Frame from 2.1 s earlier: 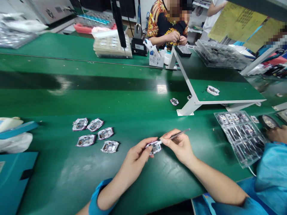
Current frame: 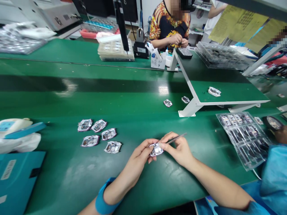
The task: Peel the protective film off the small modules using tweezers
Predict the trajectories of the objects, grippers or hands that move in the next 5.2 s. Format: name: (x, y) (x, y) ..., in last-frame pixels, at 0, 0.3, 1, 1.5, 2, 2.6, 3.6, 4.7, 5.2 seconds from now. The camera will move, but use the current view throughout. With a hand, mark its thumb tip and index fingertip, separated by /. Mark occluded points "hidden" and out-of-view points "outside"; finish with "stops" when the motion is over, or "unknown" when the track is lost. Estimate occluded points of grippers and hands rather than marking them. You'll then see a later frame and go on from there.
metal tweezers: (172, 140) (174, 137) (175, 138) (175, 139) (177, 139) (178, 139) (181, 136) (173, 144) (175, 136)
small white module: (156, 150) (157, 149) (158, 149) (156, 149) (155, 147) (69, 137) stops
small white module: (168, 103) (168, 103) (168, 103) (168, 103) (168, 103) (168, 103) (165, 99) (157, 149) (155, 145)
left hand: (155, 145)/(159, 143) (155, 146)/(159, 143) (157, 149)/(160, 143) (157, 149)/(160, 141) (158, 152)/(159, 140) (77, 135)/(69, 134) (157, 105)/(154, 102) (164, 155)/(162, 143) (158, 142)/(159, 140)
right hand: (160, 144)/(162, 144) (162, 142)/(164, 141) (162, 142)/(165, 141) (162, 144)/(165, 144) (165, 143)/(167, 142) (166, 143)/(168, 142) (171, 139)/(172, 138) (160, 146)/(163, 146) (164, 139)/(165, 139)

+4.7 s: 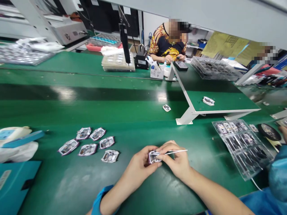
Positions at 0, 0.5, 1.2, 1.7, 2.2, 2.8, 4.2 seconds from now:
metal tweezers: (170, 152) (172, 144) (170, 145) (173, 151) (173, 145) (173, 143) (174, 150)
small white module: (154, 157) (153, 153) (148, 157) (145, 160) (150, 156) (153, 155) (153, 153)
left hand: (162, 164)/(160, 152) (155, 151)/(157, 148) (153, 152)/(156, 150) (153, 152)/(156, 149) (157, 155)/(157, 150) (159, 157)/(159, 150) (157, 149)/(156, 148)
right hand: (158, 155)/(160, 155) (161, 147)/(163, 148) (161, 148)/(162, 150) (161, 153)/(161, 154) (162, 147)/(163, 148) (162, 146)/(164, 146) (160, 151)/(162, 152)

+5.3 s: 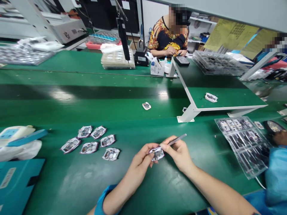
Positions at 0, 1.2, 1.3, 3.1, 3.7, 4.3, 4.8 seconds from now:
metal tweezers: (173, 142) (174, 145) (174, 144) (175, 144) (179, 142) (172, 143) (173, 149)
small white module: (157, 153) (155, 155) (155, 155) hidden (65, 160) stops
small white module: (147, 106) (147, 106) (147, 106) (133, 107) (151, 143) (150, 156) (148, 156)
left hand: (156, 152)/(159, 148) (157, 155)/(160, 148) (157, 154)/(160, 149) (136, 102)/(135, 99) (155, 148)/(151, 137) (154, 155)/(157, 149) (156, 153)/(157, 150)
right hand: (161, 145)/(163, 146) (162, 149)/(163, 149) (162, 149)/(164, 149) (165, 146)/(165, 146) (169, 142)/(170, 142) (162, 145)/(164, 145) (159, 153)/(161, 153)

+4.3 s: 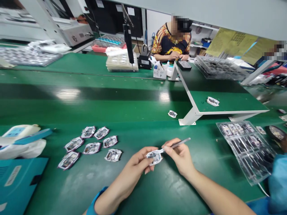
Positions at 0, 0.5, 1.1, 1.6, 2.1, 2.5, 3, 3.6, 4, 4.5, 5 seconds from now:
metal tweezers: (175, 145) (175, 152) (174, 146) (175, 145) (175, 146) (175, 146) (176, 148) (176, 155) (177, 147) (175, 149) (175, 148)
left hand: (157, 157)/(159, 151) (159, 155)/(159, 152) (159, 159)/(159, 153) (160, 160)/(160, 154) (159, 158)/(159, 153) (159, 158)/(159, 152) (158, 157)/(159, 151) (157, 152)/(156, 151) (153, 152)/(157, 149) (154, 154)/(157, 151) (153, 152)/(158, 152)
right hand: (164, 147)/(166, 148) (162, 155)/(164, 156) (163, 150)/(165, 150) (163, 149)/(166, 149) (163, 151)/(166, 150) (164, 152)/(167, 150) (165, 153)/(167, 151) (161, 157)/(163, 158) (167, 149)/(169, 149) (163, 152)/(164, 152) (164, 152)/(165, 152)

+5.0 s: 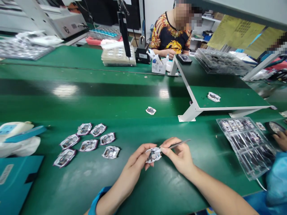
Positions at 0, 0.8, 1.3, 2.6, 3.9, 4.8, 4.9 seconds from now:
metal tweezers: (174, 145) (172, 144) (172, 144) (176, 149) (180, 146) (173, 151) (170, 154)
small white module: (154, 155) (155, 155) (155, 156) (83, 165) (76, 165) stops
small white module: (151, 110) (151, 110) (151, 110) (151, 110) (148, 138) (154, 158) (153, 159)
left hand: (151, 149)/(157, 149) (154, 154)/(159, 149) (155, 157)/(159, 149) (93, 163)/(91, 155) (152, 141)/(151, 133) (159, 162)/(157, 152) (160, 161)/(158, 153)
right hand: (162, 149)/(164, 149) (161, 148)/(162, 147) (161, 148)/(163, 147) (166, 151)/(166, 150) (169, 147)/(170, 147) (159, 154)/(160, 155) (156, 157)/(157, 159)

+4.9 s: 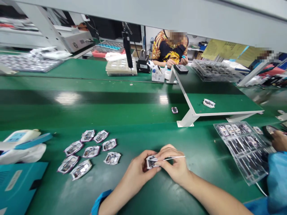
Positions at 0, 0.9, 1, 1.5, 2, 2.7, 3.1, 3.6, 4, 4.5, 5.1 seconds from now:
metal tweezers: (169, 158) (170, 146) (170, 146) (171, 147) (171, 148) (172, 150) (172, 153) (173, 149) (170, 151) stops
left hand: (159, 166)/(158, 158) (153, 157)/(156, 154) (153, 158)/(156, 155) (152, 159)/(156, 156) (154, 158)/(156, 155) (154, 158)/(156, 154) (155, 154)/(155, 153) (156, 155)/(156, 153) (151, 153)/(155, 152) (152, 157)/(156, 153) (155, 160)/(158, 155)
right hand: (155, 161)/(156, 163) (162, 147)/(164, 148) (161, 147)/(163, 148) (160, 150)/(163, 150) (161, 151)/(163, 151) (161, 153)/(162, 154) (159, 155)/(160, 156) (164, 150)/(165, 150) (159, 155)/(161, 153) stops

